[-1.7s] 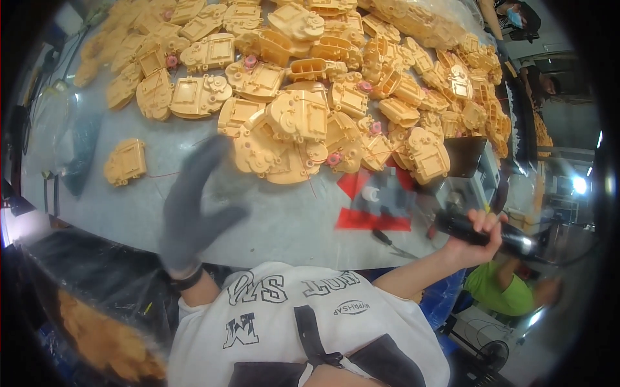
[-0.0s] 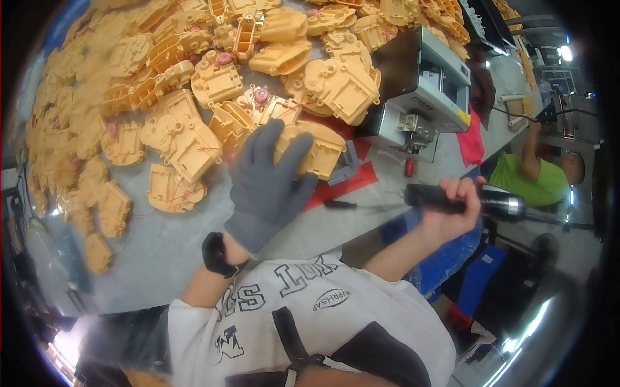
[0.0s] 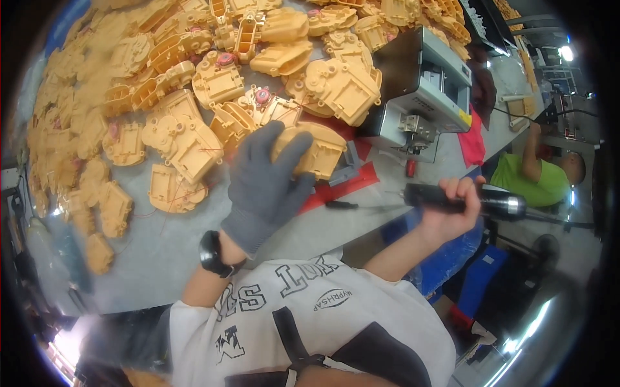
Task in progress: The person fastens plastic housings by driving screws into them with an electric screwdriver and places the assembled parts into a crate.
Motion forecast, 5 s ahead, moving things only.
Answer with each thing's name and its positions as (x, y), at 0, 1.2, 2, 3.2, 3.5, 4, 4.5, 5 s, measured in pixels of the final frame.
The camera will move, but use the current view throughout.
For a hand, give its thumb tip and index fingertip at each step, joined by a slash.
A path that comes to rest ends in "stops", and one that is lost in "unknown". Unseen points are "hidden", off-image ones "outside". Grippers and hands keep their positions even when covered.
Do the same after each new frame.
black electric screwdriver: (465, 200) (491, 200) (498, 165) (446, 180) (447, 180) (441, 178) (441, 181) (508, 168)
tan plastic housing: (309, 151) (326, 157) (319, 160) (321, 161) (321, 160) (322, 160) (318, 163) (276, 179)
left hand: (297, 169)/(306, 137) (341, 185)/(336, 143) (305, 201)/(300, 161) (305, 200)/(298, 160) (305, 200)/(298, 160) (305, 200)/(299, 160) (302, 209)/(295, 167) (299, 279)/(292, 272)
right hand: (472, 191)/(479, 175) (500, 185)/(512, 170) (488, 142)/(510, 130) (420, 171)/(444, 126) (421, 168)/(448, 126) (398, 164)/(434, 136) (388, 170)/(425, 144) (503, 147)/(519, 135)

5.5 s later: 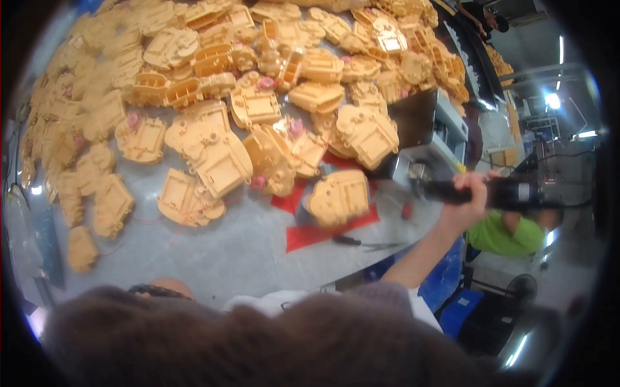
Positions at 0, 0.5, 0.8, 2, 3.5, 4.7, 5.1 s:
black electric screwdriver: (480, 193) (445, 241) (436, 236) (415, 229) (445, 180) (414, 150) (411, 155)
left hand: (320, 204)/(329, 195) (315, 190)/(313, 179) (316, 209)/(320, 187) (314, 208)/(318, 187) (321, 217)/(307, 175) (325, 220)/(315, 178) (324, 219)/(314, 179)
right hand: (476, 180)/(491, 170) (434, 239)/(463, 202) (410, 234)/(446, 196) (365, 229)/(411, 198) (418, 166)/(452, 126) (384, 145)/(414, 108) (386, 150)/(413, 105)

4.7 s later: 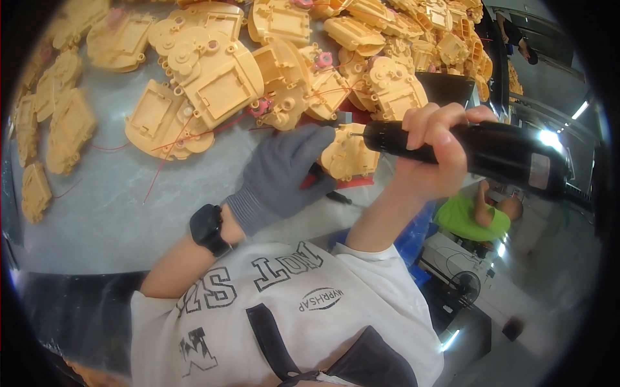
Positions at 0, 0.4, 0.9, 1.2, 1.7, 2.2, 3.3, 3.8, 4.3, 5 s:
black electric screwdriver: (467, 149) (461, 152) (479, 239) (464, 207) (462, 201) (459, 195) (462, 232) (486, 200) (475, 238) (472, 229)
tan plastic housing: (349, 151) (347, 153) (363, 164) hidden hidden hidden hidden hidden hidden hidden
tan plastic housing: (36, 193) (36, 193) (36, 193) (36, 193) (47, 172) (277, 150) (356, 151) (350, 155) (348, 150) (356, 153)
left hand: (324, 178)/(330, 131) (323, 178)/(329, 133) (355, 190)/(344, 119) unknown
right hand: (441, 130)/(478, 107) (441, 136)/(478, 104) (501, 258)/(523, 239) (491, 222)/(502, 208) (471, 169)/(476, 152) (476, 189)/(486, 172) (468, 227)/(479, 213) (484, 179)/(498, 181) (464, 228)/(490, 210) (466, 235)/(491, 199)

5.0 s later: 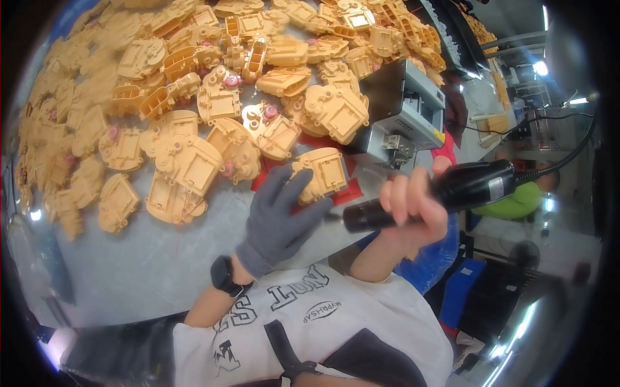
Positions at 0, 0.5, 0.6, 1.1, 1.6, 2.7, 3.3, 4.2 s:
black electric screwdriver: (433, 196) (433, 199) (433, 198) (433, 200) (432, 202) (445, 195) (434, 205) (423, 202)
left hand: (311, 220)/(325, 202) (316, 225)/(325, 207) (318, 226)/(326, 207) (317, 230)/(322, 220) (316, 229)/(320, 224) (313, 218)/(320, 194) (305, 215)/(304, 200) (305, 219)/(308, 207)

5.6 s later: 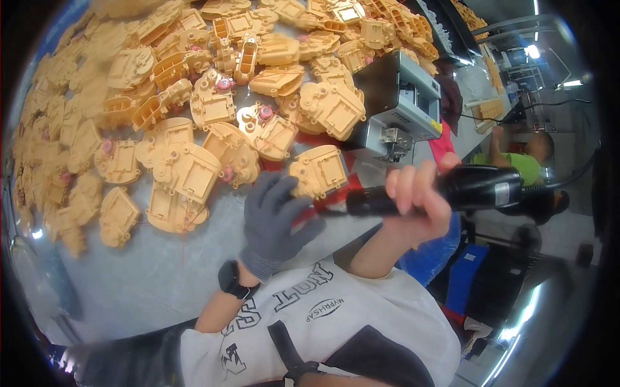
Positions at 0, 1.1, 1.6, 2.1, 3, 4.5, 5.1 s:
black electric screwdriver: (436, 193) (424, 197) (429, 196) (427, 197) (425, 198) (430, 198) (432, 184)
left hand: (316, 222)/(308, 202) (306, 218)/(308, 203) (301, 214)/(303, 195) (302, 215)/(305, 202) (305, 218)/(307, 208) (312, 219)/(308, 203) (307, 213)/(300, 174)
right hand: (433, 199)/(450, 155) (419, 204)/(436, 161) (426, 204)/(442, 160) unknown

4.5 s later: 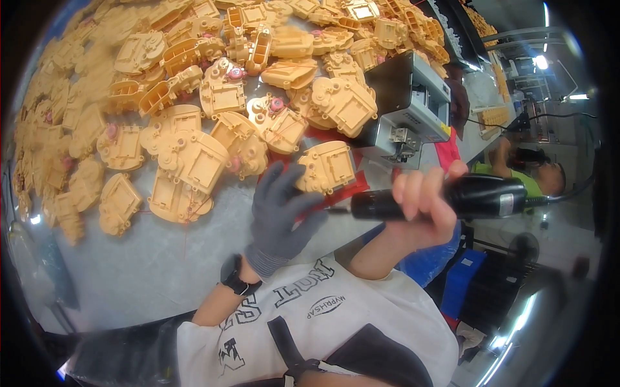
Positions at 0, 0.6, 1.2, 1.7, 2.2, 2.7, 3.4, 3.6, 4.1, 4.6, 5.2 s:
black electric screwdriver: (440, 200) (442, 187) (439, 189) (432, 186) (431, 183) (471, 149) (410, 216) (406, 205) (416, 202) (457, 167) (413, 143)
left hand: (318, 216)/(315, 198) (312, 209)/(308, 169) (314, 209)/(308, 169) (314, 208)/(310, 171) (315, 206)/(310, 167) (306, 202)/(307, 172) (290, 201)/(308, 168) (290, 201)/(306, 168) (305, 207)/(305, 167) (305, 207)/(304, 165) (306, 203)/(298, 161)
right hand: (443, 209)/(461, 162) (415, 176)/(442, 148) (405, 179)/(441, 154) (391, 172)/(430, 150) (394, 173)/(427, 146) (458, 136)/(474, 125) (367, 212)/(408, 178) (350, 196)/(393, 170) (397, 206)/(426, 170) (450, 156)/(466, 136) (370, 137)/(396, 96)

